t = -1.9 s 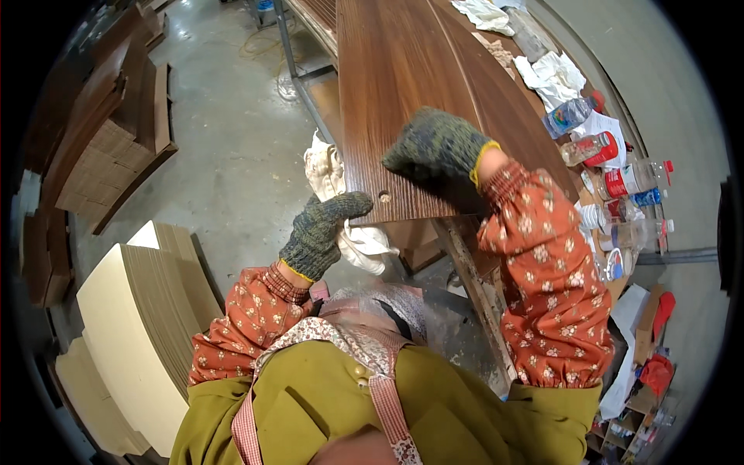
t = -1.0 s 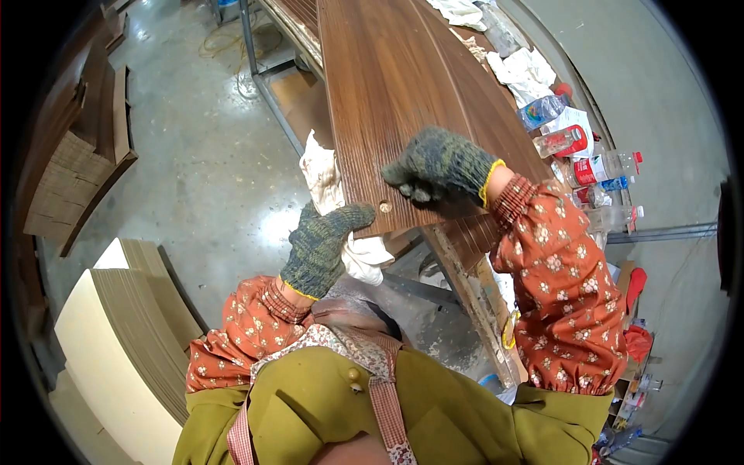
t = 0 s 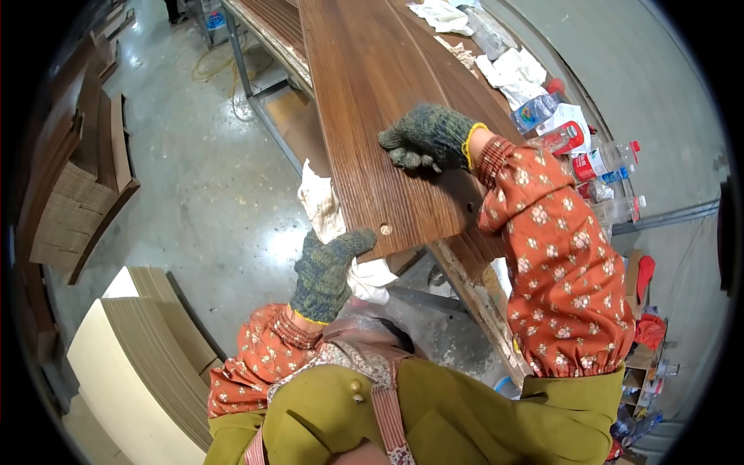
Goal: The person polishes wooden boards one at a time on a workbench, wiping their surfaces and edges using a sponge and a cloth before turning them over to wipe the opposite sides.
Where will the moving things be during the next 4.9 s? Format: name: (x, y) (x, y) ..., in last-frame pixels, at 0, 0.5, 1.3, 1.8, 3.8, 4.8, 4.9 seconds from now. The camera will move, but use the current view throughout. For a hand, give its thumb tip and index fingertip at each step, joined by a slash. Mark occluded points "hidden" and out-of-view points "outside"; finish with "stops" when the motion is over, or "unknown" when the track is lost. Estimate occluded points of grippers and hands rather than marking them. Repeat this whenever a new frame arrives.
long brown wooden board: (372, 99) (384, 103) (376, 103) (399, 90) (384, 65) (374, 85) (358, 70)
stained white cloth: (335, 227) (257, 197) (372, 168) (392, 151) (599, 153) (525, 70) (378, 78)
small clear unlabeled bottle: (552, 139) (552, 139) (552, 139) (552, 139) (619, 134) (560, 145) (549, 147)
left hand: (366, 239)/(366, 216) (271, 216)/(285, 191) (368, 250)/(369, 226) (380, 241)/(382, 227) (356, 235)/(348, 213) (362, 238)/(362, 219) (366, 237)/(366, 215)
right hand: (377, 136)/(397, 154) (341, 208)/(346, 143) (396, 198)/(371, 174) (394, 189)/(386, 163) (577, 160)/(585, 160) (529, 83)/(533, 62) (394, 107)/(386, 80)

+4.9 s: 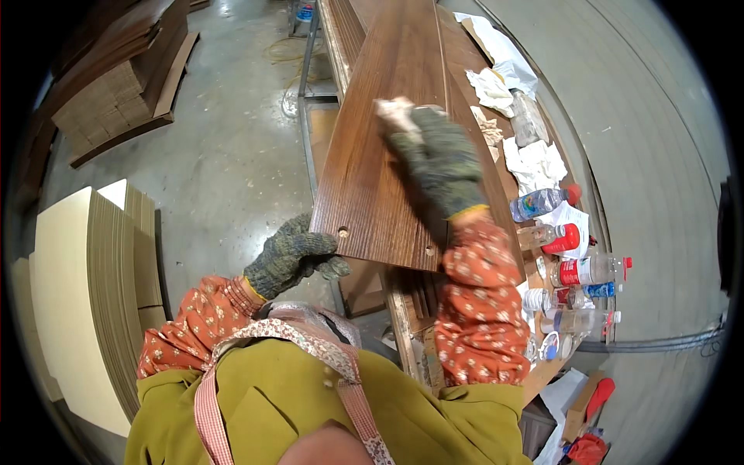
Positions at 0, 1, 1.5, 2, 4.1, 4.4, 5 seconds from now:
long brown wooden board: (389, 105) (398, 114) (399, 130) (421, 158) (301, 77) (280, 59) (276, 31)
stained white cloth: (401, 116) (402, 139) (388, 189) (465, 131) (236, 258) (187, 224) (118, 159)
yellow sponge block: (506, 318) (506, 318) (506, 318) (506, 318) (391, 240) (321, 170) outside
left hand: (330, 243)/(341, 228) (345, 254)/(356, 235) (341, 249)/(352, 234) (350, 244)/(325, 155) (204, 210)/(229, 207) (167, 189)/(178, 179) (122, 132)/(136, 126)
right hand: (404, 146)/(407, 121) (387, 166)/(389, 147) (378, 228)/(363, 201) (453, 155)/(473, 135) (380, 255)/(420, 229) (309, 184)/(346, 152) outside

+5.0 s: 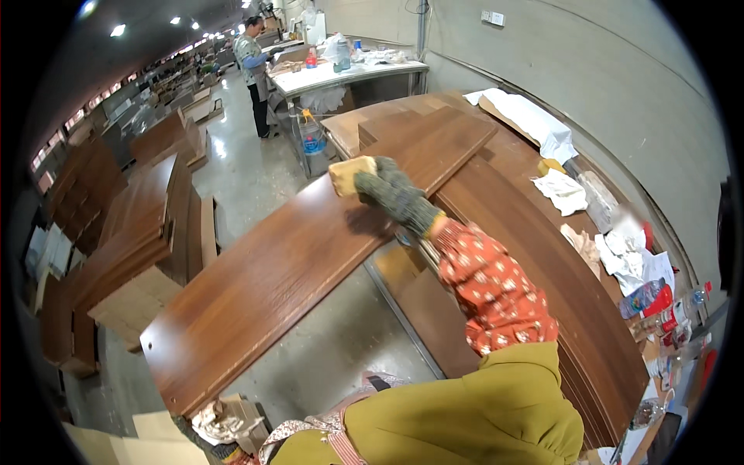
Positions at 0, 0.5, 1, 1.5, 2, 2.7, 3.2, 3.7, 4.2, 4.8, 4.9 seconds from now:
long brown wooden board: (320, 238) (346, 183) (425, 199) (443, 195) (461, 195) (482, 202) stops
stained white cloth: (216, 422) (213, 293) (237, 181) (335, 165) (357, 171) (307, 191) (325, 193) (364, 103) (445, 139) (456, 149) (448, 143)
yellow sponge block: (351, 176) (355, 121) (466, 148) (608, 275) (605, 272) (397, 171) (387, 157) (573, 366) (503, 248) (401, 158) (428, 174)
left hand: (203, 397)/(212, 379) (209, 238)/(218, 234) (282, 144)/(291, 144) (342, 138)/(350, 140) (377, 154)/(383, 161) (318, 175)/(326, 177) (333, 184)/(338, 187) (359, 82)/(375, 83) (441, 151)/(456, 140) (454, 156)/(467, 149) (452, 154)/(465, 148)
right hand: (356, 179)/(360, 171) (356, 123)/(375, 123) (458, 143)/(479, 154) (598, 261)/(602, 263) (592, 255)/(595, 256) (383, 166)/(399, 138) (378, 161)/(396, 138) (565, 334)/(585, 368) (481, 233)/(511, 214) (398, 156)/(393, 136) (421, 169)/(416, 148)

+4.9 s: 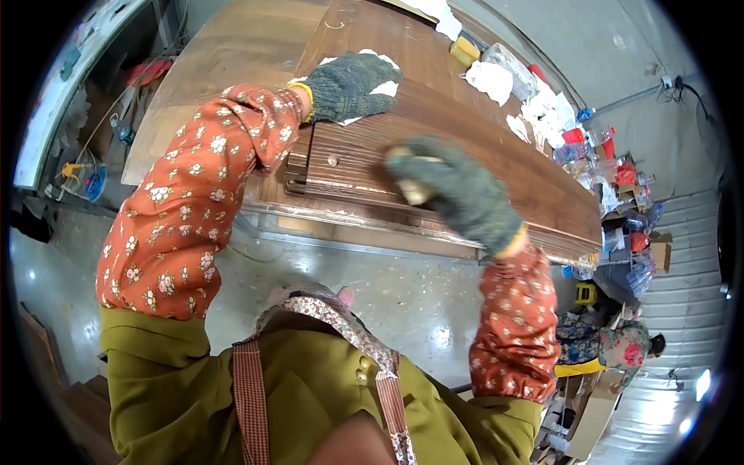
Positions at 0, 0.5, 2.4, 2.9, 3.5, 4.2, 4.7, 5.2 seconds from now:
stained white cloth: (372, 81) (387, 85) (507, 156) (531, 175) (585, 201) (592, 214) (501, 300) (495, 307)
yellow sponge block: (409, 177) (493, 188) (598, 293) (592, 294) (604, 290) (621, 273) (612, 276) (596, 278)
left hand: (402, 107)/(410, 83) (396, 107)/(405, 78) (528, 178)/(530, 153) (539, 190)/(543, 168) (586, 219)/(589, 201) (590, 212)/(593, 198) (523, 268)/(512, 254) (492, 301)/(511, 284)
right hand: (423, 195)/(406, 167) (518, 202)/(507, 166) (578, 287)/(599, 285) (582, 296)/(605, 287) (597, 291)/(614, 285) (614, 276)/(627, 267) (609, 280)/(619, 271) (591, 286)/(602, 271)

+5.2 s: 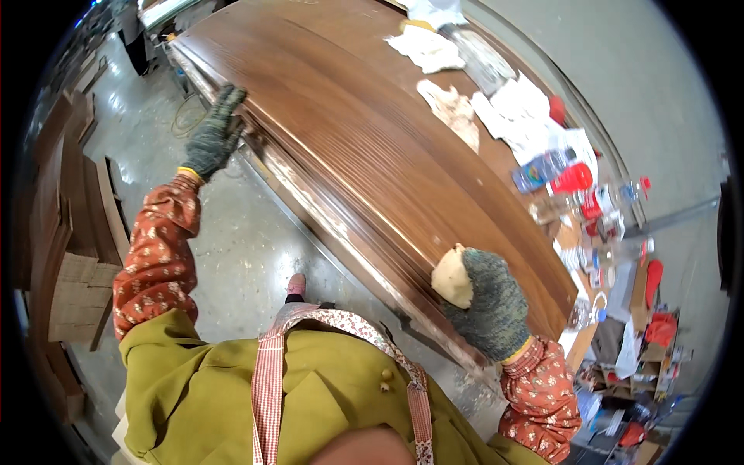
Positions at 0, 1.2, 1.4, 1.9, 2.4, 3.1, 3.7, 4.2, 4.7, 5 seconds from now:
stained white cloth: (238, 130) (221, 205) (219, 252) (194, 242) (281, 79) (498, 273) (487, 265) (534, 334) (378, 181) (468, 261)
yellow sponge block: (452, 277) (285, 95) (215, 45) (228, 54) (503, 312) (554, 362) hidden hidden hidden hidden
left hand: (238, 121)/(240, 89) (216, 198)/(214, 194) (214, 249)/(211, 247) (184, 235)/(181, 232) (277, 82)/(279, 70) (485, 300)/(504, 284) (469, 299)/(488, 287) (514, 365)/(532, 364) (370, 219)/(391, 200) (447, 294)/(467, 283)
right hand: (445, 299)/(462, 254) (289, 111)/(287, 69) (218, 53)/(220, 33) (227, 64)/(237, 41) (496, 326)/(526, 291) (545, 363)/(573, 351) (554, 272)/(568, 255) (543, 263)/(550, 247) (551, 271)/(557, 252) (514, 217)/(523, 196)

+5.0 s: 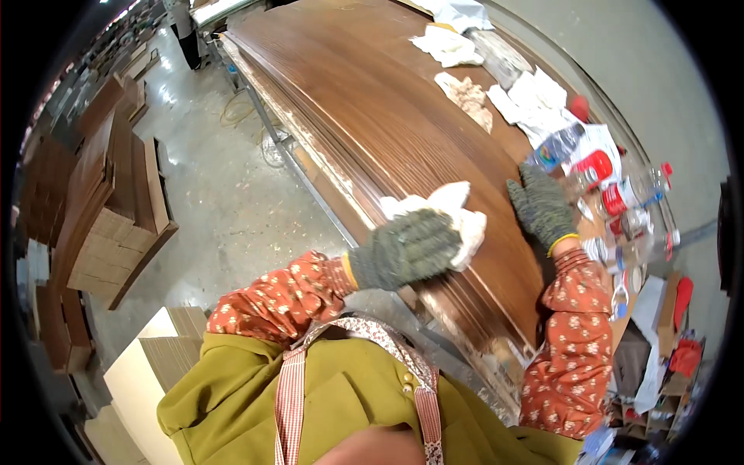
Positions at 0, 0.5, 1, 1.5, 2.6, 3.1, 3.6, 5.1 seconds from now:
stained white cloth: (448, 217) (306, 99) (282, 76) (273, 74) (262, 46) (247, 3) (321, 72) (595, 305)
left hand: (425, 253)/(446, 241) (315, 130)/(316, 111) (282, 97)/(284, 81) (267, 77)/(269, 70) (268, 50)/(277, 41) (253, 5)/(259, 2) (306, 37)/(332, 36) (400, 139)/(406, 129)
right hand: (513, 188)/(525, 170) (457, 129)/(464, 120) (333, 52)/(353, 39) (329, 53)/(343, 37) (344, 48)/(355, 39) (274, 38)/(303, 17) (310, 86)/(326, 81) (598, 317)/(617, 303)

